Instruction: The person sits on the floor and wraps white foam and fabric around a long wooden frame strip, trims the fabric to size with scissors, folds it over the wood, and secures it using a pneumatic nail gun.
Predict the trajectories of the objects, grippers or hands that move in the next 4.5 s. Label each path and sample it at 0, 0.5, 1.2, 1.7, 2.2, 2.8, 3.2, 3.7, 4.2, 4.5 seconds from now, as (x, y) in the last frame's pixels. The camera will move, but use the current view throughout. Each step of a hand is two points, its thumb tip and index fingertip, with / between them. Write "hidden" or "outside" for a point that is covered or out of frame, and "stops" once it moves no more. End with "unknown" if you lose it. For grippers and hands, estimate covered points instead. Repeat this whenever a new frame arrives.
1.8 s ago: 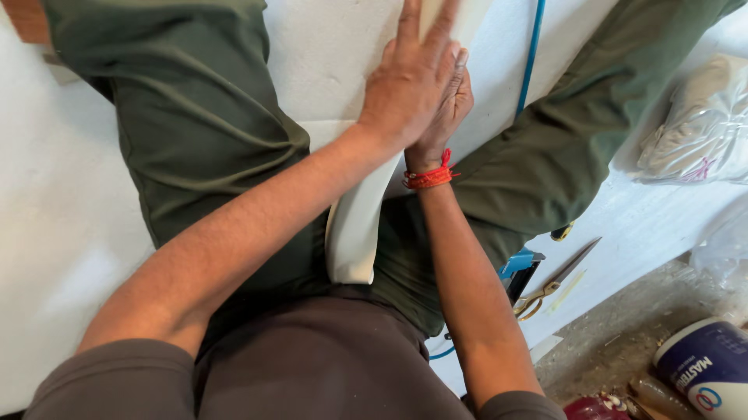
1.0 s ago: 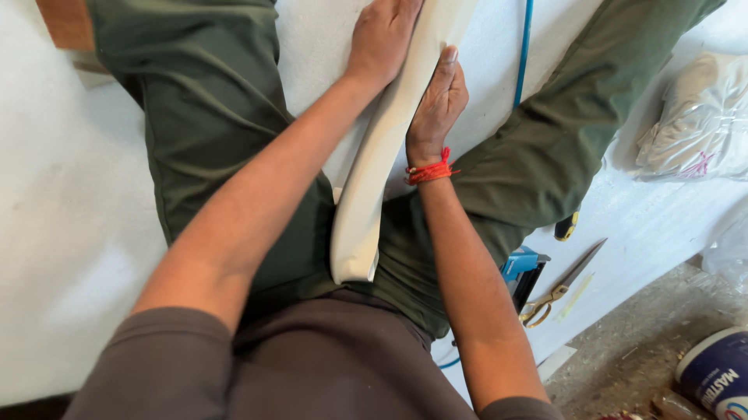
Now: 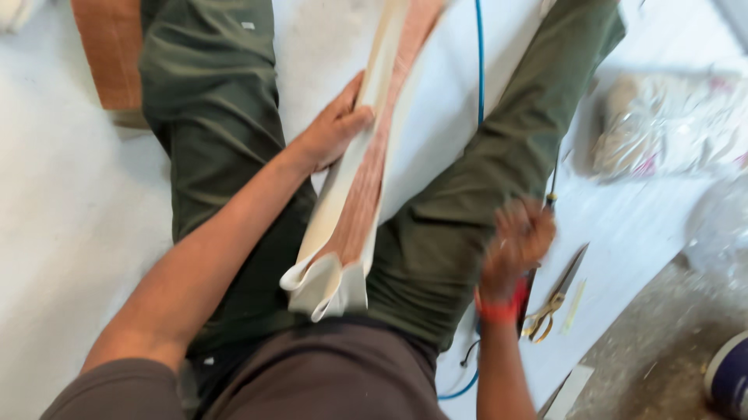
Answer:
wooden strip wrapped in white fabric: (376, 134) (316, 136) (348, 220) (351, 227) (334, 228) (301, 266) (278, 263) (256, 240) (288, 218) (325, 222)
blue pneumatic nail gun: (524, 297) (508, 284) (426, 225) (418, 207) (547, 275) (496, 297) stops
brass-handled scissors: (556, 300) (556, 300) (556, 300) (556, 300) (556, 300) (556, 300) (556, 300) (556, 300) (588, 318) (586, 318)
left hand: (374, 113)/(380, 65) (299, 110)/(316, 72) (351, 204)/(359, 146) (355, 209)/(356, 154) (349, 202)/(350, 137) (344, 231)/(335, 158) (318, 196)/(320, 146) (294, 175)/(296, 113) (313, 177)/(317, 124) (326, 218)/(331, 164)
right hand: (518, 229)/(527, 214) (484, 298)/(530, 284) (429, 263)/(430, 251) (411, 241)/(413, 223) (525, 295)/(555, 276) (439, 207)/(456, 180) (521, 252)/(529, 241) (530, 224)/(549, 218) (515, 310)/(534, 308) (518, 307)/(544, 303)

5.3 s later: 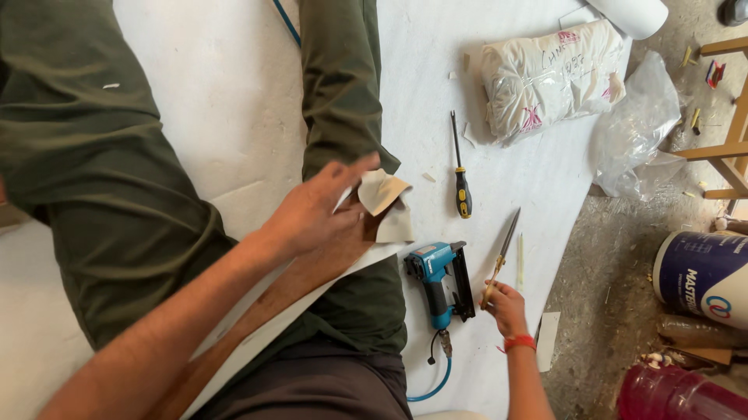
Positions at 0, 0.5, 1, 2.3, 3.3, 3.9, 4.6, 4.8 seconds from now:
wooden strip wrapped in white fabric: (257, 309) (247, 310) (263, 300) (266, 274) (263, 279) stops
brass-handled scissors: (499, 262) (398, 305) (357, 276) (360, 258) (358, 244) (380, 241) (358, 255) (357, 242)
left hand: (359, 214)/(373, 158) (351, 188)/(375, 145) (362, 162)/(381, 146) (370, 139)/(368, 139) (360, 136)/(360, 134) (357, 133)/(358, 130) (358, 153)/(369, 149) (358, 150)/(368, 151)
right hand: (485, 285)/(485, 280) (427, 380)/(381, 380) (367, 345)/(325, 335) (372, 314)/(332, 328) (356, 295)/(331, 315) (387, 287)/(369, 309) (355, 321)/(314, 314) (341, 300)/(314, 296)

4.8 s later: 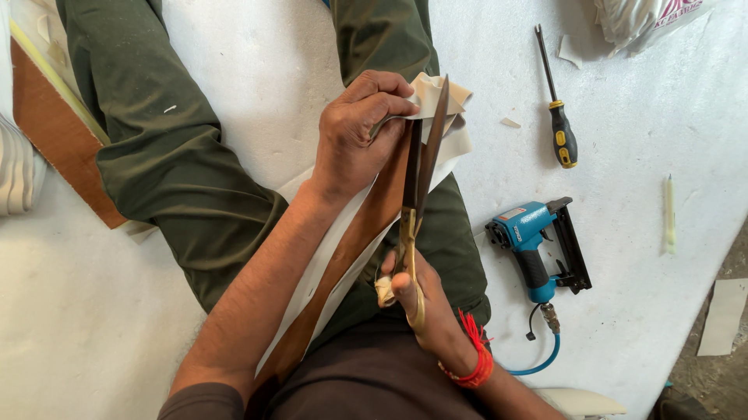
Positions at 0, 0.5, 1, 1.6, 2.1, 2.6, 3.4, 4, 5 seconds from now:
wooden strip wrapped in white fabric: (339, 259) (339, 261) (341, 259) (341, 252) (334, 264) (333, 265) (325, 275) (312, 64) (318, 210)
brass-handled scissors: (409, 222) (410, 219) (411, 221) (421, 253) (434, 267) (435, 256) (459, 272) (528, 276) (429, 269)
triangular white fabric scrap: hidden hidden hidden (422, 76) (348, 62) (267, 47) stops
left hand: (406, 113)/(414, 112) (405, 113)/(412, 114) (387, 91)/(392, 73) (421, 75)/(422, 75) (400, 82)/(394, 45) (405, 148)/(393, 71) (398, 186)/(383, 123) (382, 234)/(405, 214) (282, 258)/(305, 177)
right hand: (403, 283)/(386, 273) (411, 273)/(394, 284) (438, 275)/(398, 289) (434, 302)/(412, 319) (444, 324)/(421, 325) (422, 321)/(426, 308) (477, 337)/(471, 331) (549, 311)/(533, 313) (458, 339)/(486, 299)

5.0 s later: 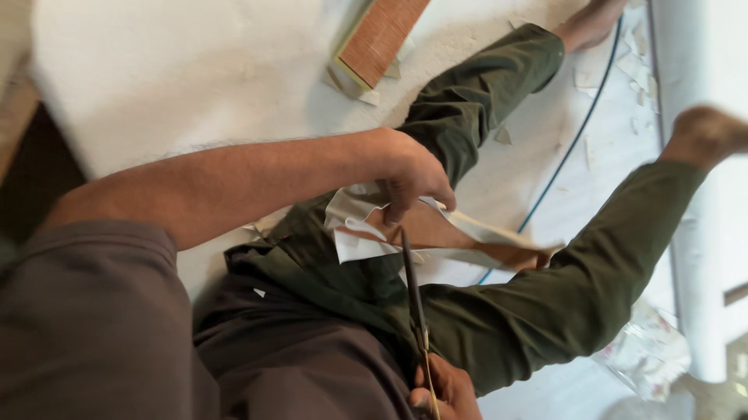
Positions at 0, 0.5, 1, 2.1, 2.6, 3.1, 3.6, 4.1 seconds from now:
wooden strip wrapped in white fabric: (450, 237) (426, 212) (411, 204) (395, 193) stops
brass-handled scissors: (422, 333) (415, 287) (411, 273) (439, 216) (445, 198) (456, 227) (444, 249) (446, 254)
left hand: (381, 221)/(450, 209) (385, 202)/(368, 191) (351, 184)/(351, 178) (362, 192)/(362, 185) (360, 194)/(364, 185) (324, 239)/(313, 231) (315, 192)/(310, 181) (315, 217)/(315, 199)
right hand: (414, 395)/(423, 387) (398, 353)/(435, 324) (396, 337)/(426, 301) (447, 250)/(470, 233) (463, 227)/(479, 206) (470, 278)/(495, 251) (475, 304)/(491, 289) (477, 301)/(476, 302)

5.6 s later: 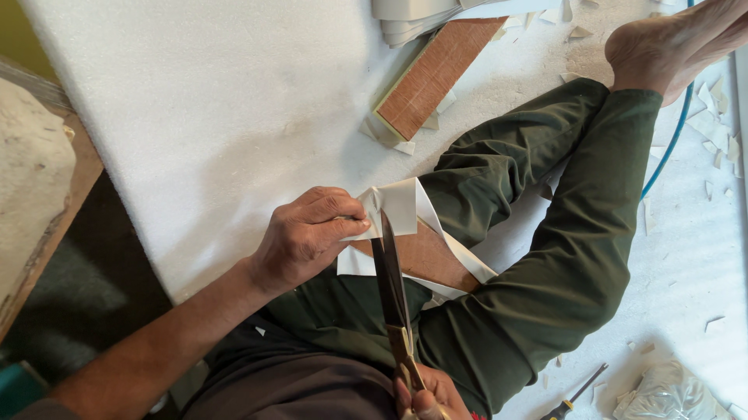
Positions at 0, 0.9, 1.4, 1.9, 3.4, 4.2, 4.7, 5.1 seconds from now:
brass-handled scissors: (400, 336) (396, 328) (396, 327) (397, 323) (416, 328) (436, 317) (447, 313) (453, 311)
left hand: (367, 237)/(366, 227) (356, 228)/(362, 220) (353, 227)/(360, 221) (352, 217)/(355, 212) (395, 236)/(403, 224) (410, 231)/(416, 220) (414, 229)/(423, 219) (420, 228)/(428, 215)
right hand: (420, 398)/(409, 403) (411, 383)/(412, 394) (419, 379)/(414, 395) (407, 383)/(412, 394) (396, 379)/(417, 367) (415, 362)/(448, 353) (420, 359)/(460, 350) (430, 362)/(470, 343)

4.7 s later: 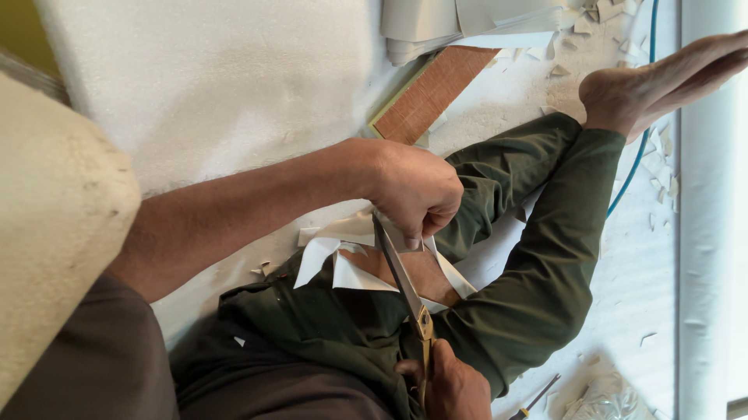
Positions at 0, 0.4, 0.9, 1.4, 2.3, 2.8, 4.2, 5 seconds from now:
wooden strip wrapped in white fabric: (423, 273) (422, 273) (421, 271) (421, 268) (417, 269) (410, 271) (404, 266) (400, 263)
brass-handled scissors: (424, 323) (430, 322) (435, 315) (426, 343) (435, 319) (412, 343) (392, 345) (388, 313)
left hand: (406, 244)/(415, 234) (413, 243)/(421, 231) (416, 238)/(420, 227) (396, 278)/(357, 263) (322, 197)/(331, 194) (331, 181)/(326, 183) (325, 207)/(316, 207) (300, 245)/(284, 232)
right hand: (397, 368)/(434, 359) (405, 371)/(444, 353) (417, 361)/(445, 347) (446, 403)/(435, 399) (460, 369)/(458, 371) (406, 413)/(426, 390) (382, 412)/(405, 394) (394, 384)/(417, 353)

